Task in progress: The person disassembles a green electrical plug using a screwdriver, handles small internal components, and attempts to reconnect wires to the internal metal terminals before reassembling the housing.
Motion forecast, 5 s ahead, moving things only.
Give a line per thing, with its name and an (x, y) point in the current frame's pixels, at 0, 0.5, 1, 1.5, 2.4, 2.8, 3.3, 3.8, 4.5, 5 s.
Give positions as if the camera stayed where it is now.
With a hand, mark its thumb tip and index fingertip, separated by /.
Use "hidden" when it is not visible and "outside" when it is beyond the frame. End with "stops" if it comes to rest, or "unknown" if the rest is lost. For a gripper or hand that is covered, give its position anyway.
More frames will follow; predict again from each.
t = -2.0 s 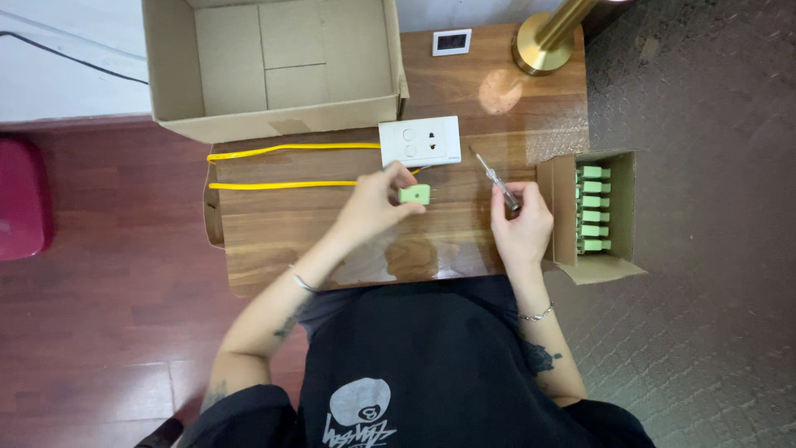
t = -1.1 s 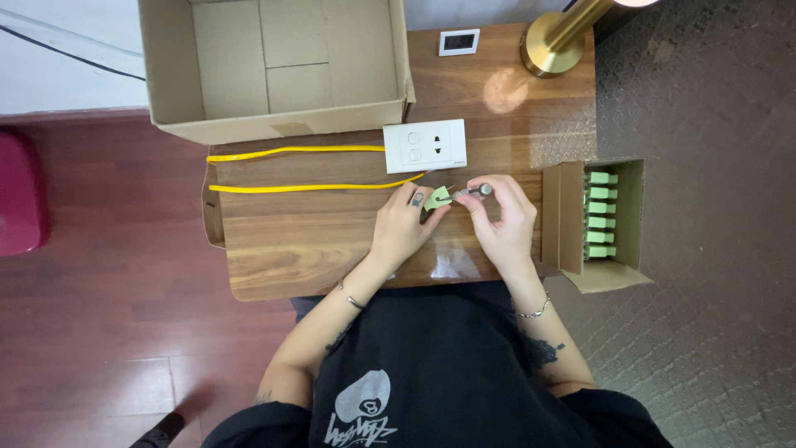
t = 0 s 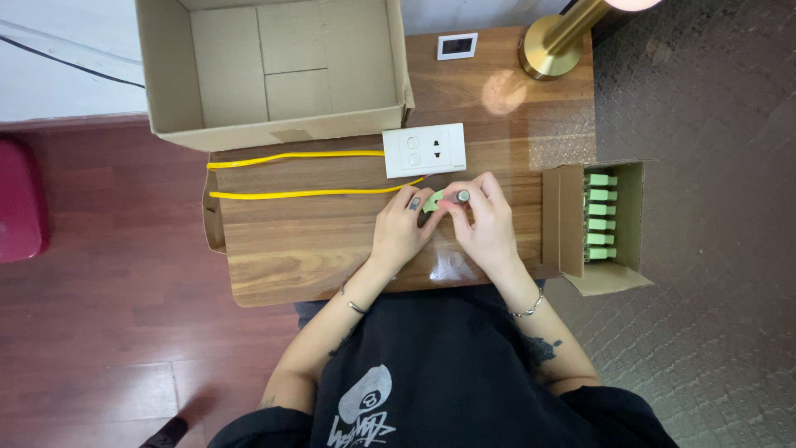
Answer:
clear-handled screwdriver: (456, 197) (454, 198) (455, 193) (452, 197) (453, 201) (446, 195) (464, 196) (504, 163) (497, 154) (497, 155)
metal plug prong: hidden hidden hidden hidden hidden hidden hidden (450, 191) (452, 196) (451, 211)
metal plug prong: hidden hidden hidden hidden hidden hidden hidden (453, 197) (454, 202) (452, 218)
left hand: (442, 209)/(432, 195) (439, 211)/(431, 195) (440, 210)/(431, 196) (441, 211)/(431, 196) (440, 211)/(431, 196) (440, 212)/(432, 197) (443, 210)/(431, 197) (442, 210)/(430, 195) (437, 218)/(433, 197) (431, 230)/(429, 209)
right hand: (439, 198)/(445, 193) (455, 200)/(440, 187) (456, 195)/(442, 188) (449, 198)/(436, 193) (429, 215)/(443, 192) (443, 197)/(435, 188) (461, 198)/(460, 182) (503, 177)/(511, 176) (490, 185)/(491, 181) (440, 228)/(442, 204)

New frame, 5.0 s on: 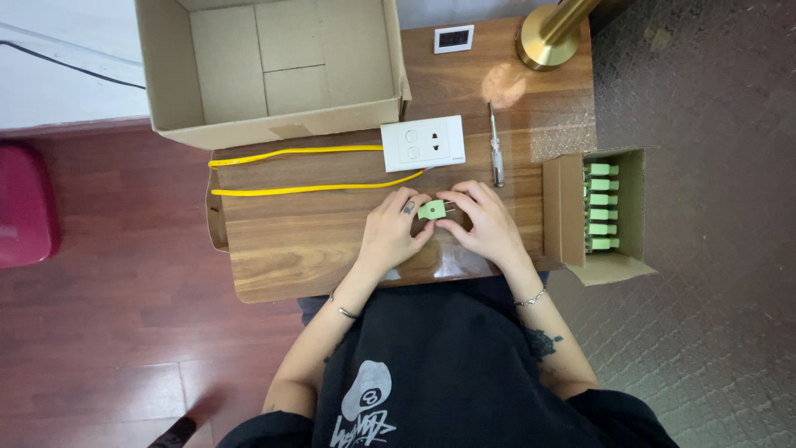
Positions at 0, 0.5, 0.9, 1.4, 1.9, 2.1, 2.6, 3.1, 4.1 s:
green plug body: (432, 210) (425, 193) (438, 213) (433, 219) stops
green plug cover: (432, 209) (425, 192) (438, 212) (433, 218) (430, 213) (431, 213) (445, 200) (446, 194) (448, 187)
metal plug prong: (450, 203) (439, 180) (454, 202) (450, 211) hidden hidden hidden (446, 211) (448, 210)
metal plug prong: (451, 210) (443, 186) (457, 210) (452, 218) hidden hidden hidden (448, 217) (448, 217)
right hand: (439, 220)/(441, 196) (491, 172)/(508, 166) (498, 172)/(510, 168) (495, 176)/(507, 172) (439, 224)/(440, 202) (438, 226)/(436, 203) (447, 213)/(448, 190) (456, 197)/(450, 192) (453, 208)/(452, 208)

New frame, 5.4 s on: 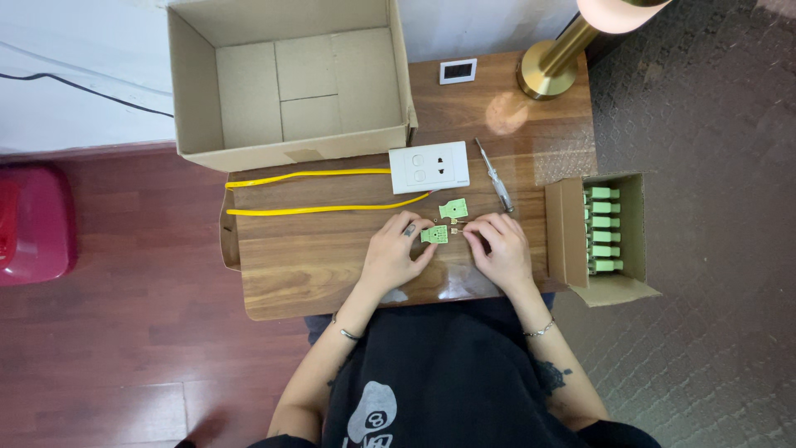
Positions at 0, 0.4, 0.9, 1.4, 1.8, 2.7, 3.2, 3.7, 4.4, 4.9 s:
left hand: (431, 248)/(432, 228) (410, 215)/(419, 202) (415, 223)/(415, 221) (417, 240)/(417, 237) (417, 235)/(418, 236) stops
right hand: (466, 233)/(467, 233) (458, 235)/(459, 226) (445, 241)/(446, 225) (444, 241)/(446, 224) (444, 241)/(446, 224) (460, 230)/(461, 226) (458, 234)/(458, 233) (460, 236)/(450, 237) (469, 223)/(469, 220) (455, 226)/(456, 227)

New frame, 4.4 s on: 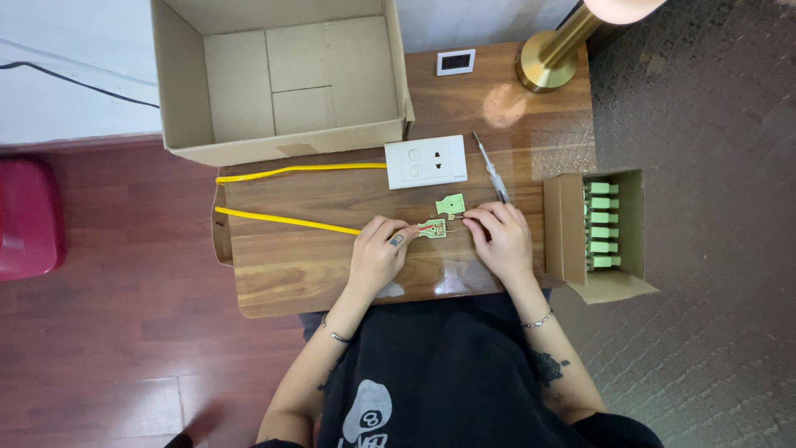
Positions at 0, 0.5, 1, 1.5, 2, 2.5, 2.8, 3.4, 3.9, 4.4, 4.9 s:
green plug cover: (450, 204) (450, 204) (450, 204) (450, 204) (449, 205) (455, 203) (458, 198) (441, 225) (434, 231) (433, 234) (434, 225)
metal plug prong: (456, 217) (448, 224) (442, 225) (442, 225) (448, 225) (448, 223) (449, 223) hidden hidden hidden hidden
left hand: (415, 230)/(417, 230) (414, 230)/(416, 230) (413, 229)/(416, 230) (412, 232)/(414, 233) (413, 231)/(415, 231) (414, 231)/(416, 231) (416, 231)/(416, 231) (415, 233)/(416, 232) (415, 231)/(413, 234) (430, 239)/(431, 222) (427, 234)/(428, 236)
right hand: (466, 220)/(467, 216) (452, 223)/(452, 223) (441, 228)/(441, 225) (442, 231)/(440, 229) (457, 211)/(451, 203) (465, 206)/(459, 197) (461, 207)/(464, 186) (441, 235)/(440, 215) (435, 239)/(434, 222) (437, 241)/(437, 228) (443, 237)/(444, 235)

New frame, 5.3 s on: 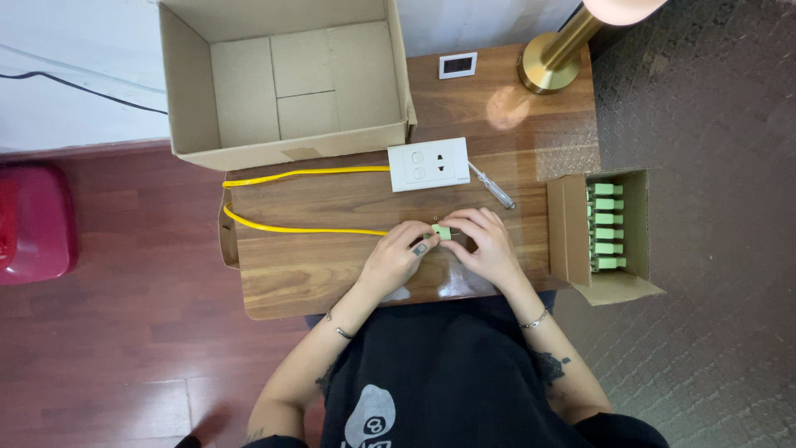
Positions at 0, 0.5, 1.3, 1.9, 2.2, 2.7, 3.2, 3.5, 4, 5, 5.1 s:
clear-handled screwdriver: (490, 184) (490, 184) (490, 184) (490, 184) (490, 184) (490, 184) (490, 184) (490, 184) (490, 184) (514, 197) (515, 207)
green plug body: (442, 233) (437, 235) (444, 234) (442, 233) (443, 234) (442, 234) (430, 215) (431, 216) (436, 216) (432, 207) (431, 206)
green plug cover: (442, 231) (437, 233) (444, 233) (442, 232) (443, 232) (442, 233) (430, 215) (431, 216) (436, 216) (432, 207) (431, 206)
left hand: (432, 238)/(437, 240) (429, 219)/(433, 221) (434, 243)/(435, 234) (434, 247)/(436, 241) (429, 245)/(434, 239) (429, 242)/(435, 235) (426, 230)/(424, 216) (430, 228)/(428, 218) (438, 230)/(437, 218) (428, 220)/(429, 210) (426, 219)/(427, 209)
right hand: (439, 241)/(442, 226) (440, 242)/(441, 225) (441, 241)/(441, 226) (440, 242)/(441, 225) (440, 242)/(441, 225) (441, 246)/(440, 222) (456, 226)/(454, 226) (452, 225)/(456, 224) (442, 221)/(448, 219) (518, 209)/(525, 204) (519, 219)/(526, 213)

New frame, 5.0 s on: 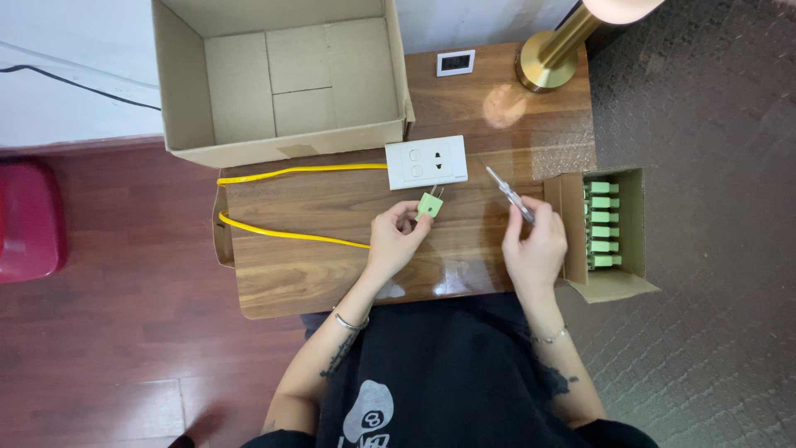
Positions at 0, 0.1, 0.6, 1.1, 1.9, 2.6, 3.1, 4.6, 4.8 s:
clear-handled screwdriver: (511, 195) (512, 205) (468, 230) (464, 231) (461, 228) stops
right hand: (515, 207)/(522, 203) (516, 218)/(523, 212) (477, 241)/(477, 235) (469, 243)/(480, 239) (463, 233)/(466, 226) (456, 237)/(468, 228) (462, 237)/(466, 231) (468, 234)/(470, 232) (468, 233)/(473, 234)

